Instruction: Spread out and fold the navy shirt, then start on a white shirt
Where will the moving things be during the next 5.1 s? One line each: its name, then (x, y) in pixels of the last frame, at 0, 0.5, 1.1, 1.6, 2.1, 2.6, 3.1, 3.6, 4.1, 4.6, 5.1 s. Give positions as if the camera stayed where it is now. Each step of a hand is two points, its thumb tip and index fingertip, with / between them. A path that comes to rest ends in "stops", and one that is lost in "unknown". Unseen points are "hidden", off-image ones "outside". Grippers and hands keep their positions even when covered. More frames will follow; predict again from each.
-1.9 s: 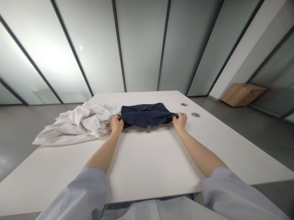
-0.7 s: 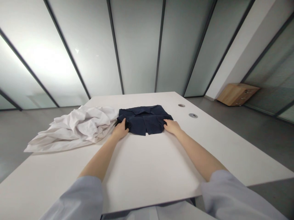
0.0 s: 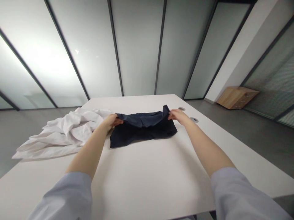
navy shirt: (143, 127) (142, 126) (144, 126) (144, 127) (144, 127) (144, 127) (145, 128) (143, 131) (145, 133) stops
left hand: (121, 117)/(122, 117) (129, 132)/(125, 127) (127, 132)/(123, 127) (129, 134)/(124, 127) (126, 134)/(120, 131) (116, 135)/(117, 130) (114, 138)/(116, 135) (124, 138)/(122, 135) (127, 131)/(125, 130) stops
right hand: (167, 114)/(166, 115) (163, 125)/(165, 119) (171, 122)/(169, 120) (170, 123)/(172, 120) (170, 128)/(173, 121) (175, 129)/(174, 123) (176, 132)/(176, 124) (168, 135)/(168, 132) (167, 123)/(169, 124) (168, 121)/(168, 121) (170, 117)/(170, 117)

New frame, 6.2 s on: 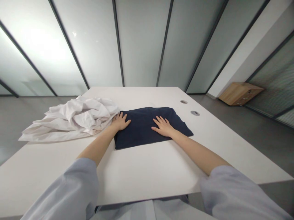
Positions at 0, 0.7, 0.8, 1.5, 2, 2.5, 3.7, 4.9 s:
navy shirt: (148, 126) (146, 118) (146, 118) (147, 124) (147, 124) (148, 124) (146, 125) (147, 110)
left hand: (130, 120)/(126, 114) (144, 124)/(139, 117) (145, 124)/(139, 118) (135, 116)/(131, 110) (134, 120)/(131, 112) (133, 116)/(127, 108) (133, 120)/(133, 115) (130, 103)/(130, 99)
right hand: (151, 128)/(153, 120) (149, 118)/(151, 112) (149, 121)/(151, 115) (163, 116)/(163, 115) (162, 119)/(165, 116) (162, 117)/(162, 113) (162, 120)/(158, 117) (168, 101)/(166, 99)

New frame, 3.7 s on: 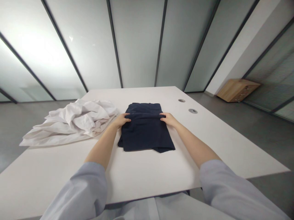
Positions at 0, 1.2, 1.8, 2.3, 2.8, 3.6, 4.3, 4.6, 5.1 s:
navy shirt: (146, 125) (146, 112) (141, 113) (142, 115) (142, 116) (142, 116) (143, 118) (143, 118) (140, 118)
left hand: (132, 121)/(132, 115) (128, 104)/(128, 99) (126, 124)/(128, 117) (129, 121)/(129, 118) (128, 121)/(129, 120) (125, 114)/(126, 117) (122, 116)/(120, 113) (133, 121)/(130, 114) (128, 119)/(125, 111)
right hand: (161, 119)/(157, 116) (166, 100)/(164, 98) (161, 121)/(157, 118) (162, 120)/(158, 117) (158, 122)/(155, 119) (159, 114)/(158, 116) (162, 114)/(161, 113) (153, 120)/(151, 114) (149, 125)/(150, 119)

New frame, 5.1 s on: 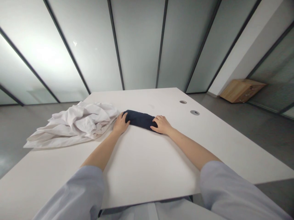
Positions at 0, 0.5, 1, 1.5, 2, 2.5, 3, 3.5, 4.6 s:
navy shirt: (141, 120) (152, 113) (192, 108) (194, 109) stops
white shirt: (89, 119) (89, 119) (89, 119) (89, 119) (89, 119) (89, 119) (89, 119) (89, 119) (116, 101)
left hand: (129, 121)/(127, 113) (128, 121)/(124, 113) (128, 123)/(125, 115) (128, 124)/(127, 116) (128, 123)/(128, 121) (128, 124)/(129, 121) (128, 124)/(128, 121) (128, 123)/(127, 120) (119, 94)/(121, 94)
right hand: (151, 127)/(151, 121) (158, 121)/(157, 115) (192, 114)/(195, 112) (195, 114)/(198, 113) (161, 118)/(161, 116) (158, 121)/(157, 119) (158, 121)/(157, 119) (158, 121)/(157, 119) (160, 119)/(159, 116)

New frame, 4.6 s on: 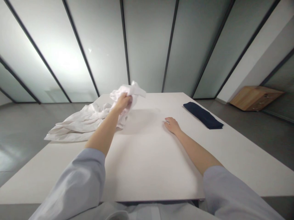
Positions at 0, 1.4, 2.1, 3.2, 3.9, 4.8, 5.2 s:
white shirt: (125, 103) (153, 117) (156, 115) (152, 121) stops
left hand: (128, 96)/(130, 96) (147, 125)/(146, 126) (125, 118)/(123, 114) (144, 125)/(143, 120) (147, 128)/(146, 122) (135, 122)/(138, 118) (142, 126)/(144, 123)
right hand: (165, 122)/(164, 119) (156, 128)/(154, 129) (171, 121)/(175, 120) (160, 127)/(160, 120) (159, 124)/(159, 129) (171, 121)/(169, 119) (165, 124)/(163, 124)

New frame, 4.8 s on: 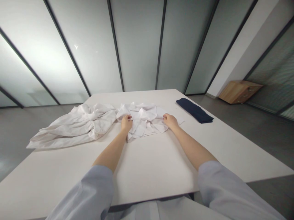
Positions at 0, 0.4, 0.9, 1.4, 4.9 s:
left hand: (129, 122)/(132, 118) (137, 125)/(139, 121) (137, 124)/(138, 121) (137, 125)/(139, 121) (121, 113)/(122, 115)
right hand: (165, 118)/(163, 117) (159, 122)/(157, 122) (159, 121)/(157, 121) (157, 123)/(155, 121) (180, 111)/(177, 109)

